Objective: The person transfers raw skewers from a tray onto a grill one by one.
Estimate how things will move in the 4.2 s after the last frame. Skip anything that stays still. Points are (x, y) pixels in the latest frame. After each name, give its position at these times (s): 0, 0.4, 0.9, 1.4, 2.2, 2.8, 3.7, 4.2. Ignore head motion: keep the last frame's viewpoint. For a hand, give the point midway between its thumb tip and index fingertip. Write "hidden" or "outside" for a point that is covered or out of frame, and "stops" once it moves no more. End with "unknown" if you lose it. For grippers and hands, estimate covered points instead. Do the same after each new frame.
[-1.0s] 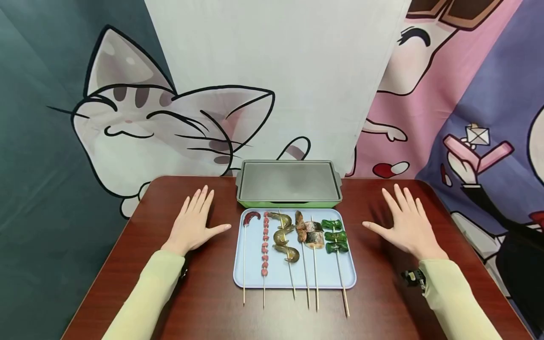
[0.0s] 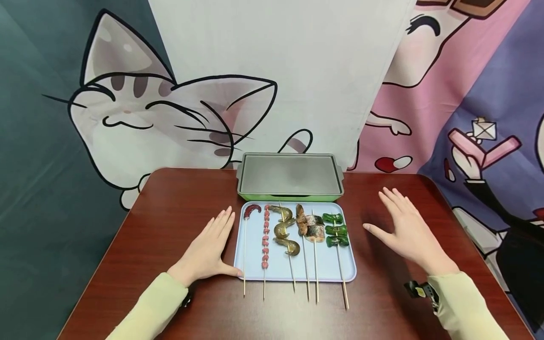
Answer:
green pepper skewer: (337, 235) (337, 235) (337, 235) (337, 235) (337, 235) (345, 224) (343, 158) (327, 169)
left hand: (237, 245) (242, 253) stops
right hand: (373, 211) (365, 219) (356, 231) (348, 254) (340, 269) (352, 260) (347, 189) (331, 193)

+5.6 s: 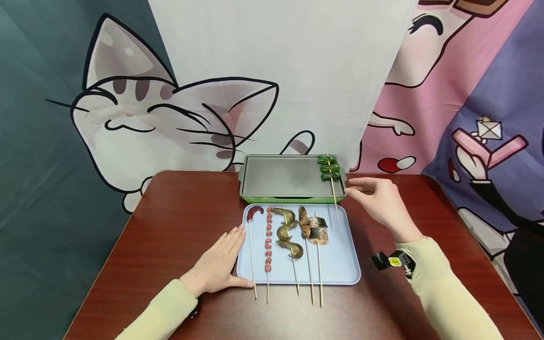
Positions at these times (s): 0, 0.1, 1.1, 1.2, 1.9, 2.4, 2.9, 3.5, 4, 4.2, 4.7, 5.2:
right hand: (347, 187) (348, 188) (346, 228) (344, 231) (329, 251) (321, 262) (319, 266) (320, 265) (322, 265) stops

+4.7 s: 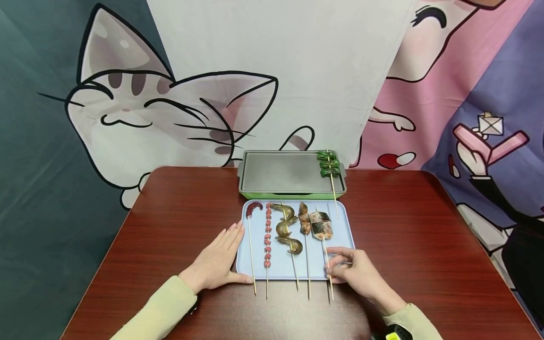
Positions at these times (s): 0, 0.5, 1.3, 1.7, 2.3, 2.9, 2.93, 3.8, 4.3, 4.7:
fish piece skewer: (321, 227) (318, 224) (312, 206) (316, 178) (316, 148) (310, 164) stops
right hand: (326, 260) (326, 260) (323, 247) (323, 221) (318, 182) (313, 188) (312, 188) (314, 190) (317, 181) (320, 187)

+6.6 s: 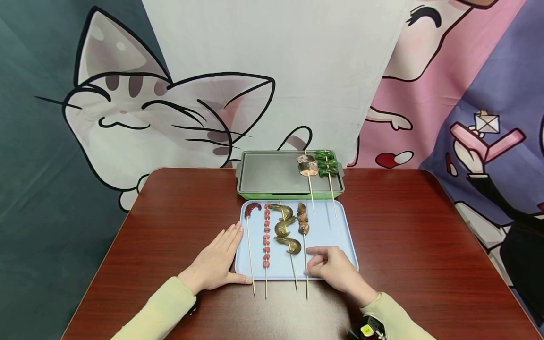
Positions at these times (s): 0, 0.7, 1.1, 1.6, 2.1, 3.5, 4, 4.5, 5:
brown meat skewer: (303, 221) (302, 220) (304, 217) (295, 197) (301, 149) (294, 165) stops
right hand: (305, 262) (311, 259) (315, 258) (308, 245) (305, 193) (300, 189) (301, 186) (308, 198) (310, 218)

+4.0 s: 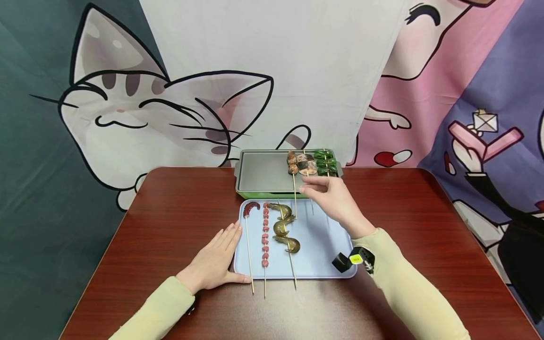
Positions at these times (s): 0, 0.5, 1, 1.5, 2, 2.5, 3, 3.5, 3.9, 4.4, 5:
right hand: (300, 185) (307, 198) (309, 218) (304, 237) (299, 255) (291, 263) (290, 268) (291, 266) stops

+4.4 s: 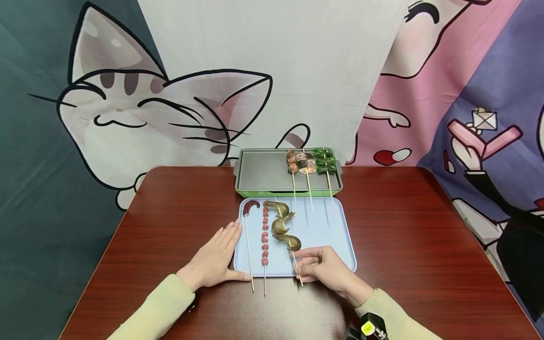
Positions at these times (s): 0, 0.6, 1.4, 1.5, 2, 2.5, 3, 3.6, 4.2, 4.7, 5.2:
shrimp skewer: (282, 227) (278, 221) (272, 180) (272, 173) (273, 154) (274, 162) (276, 167) stops
right hand: (294, 264) (292, 263) (284, 227) (283, 221) (280, 193) (277, 190) (277, 193) (281, 195) (283, 194) (285, 209) (286, 230)

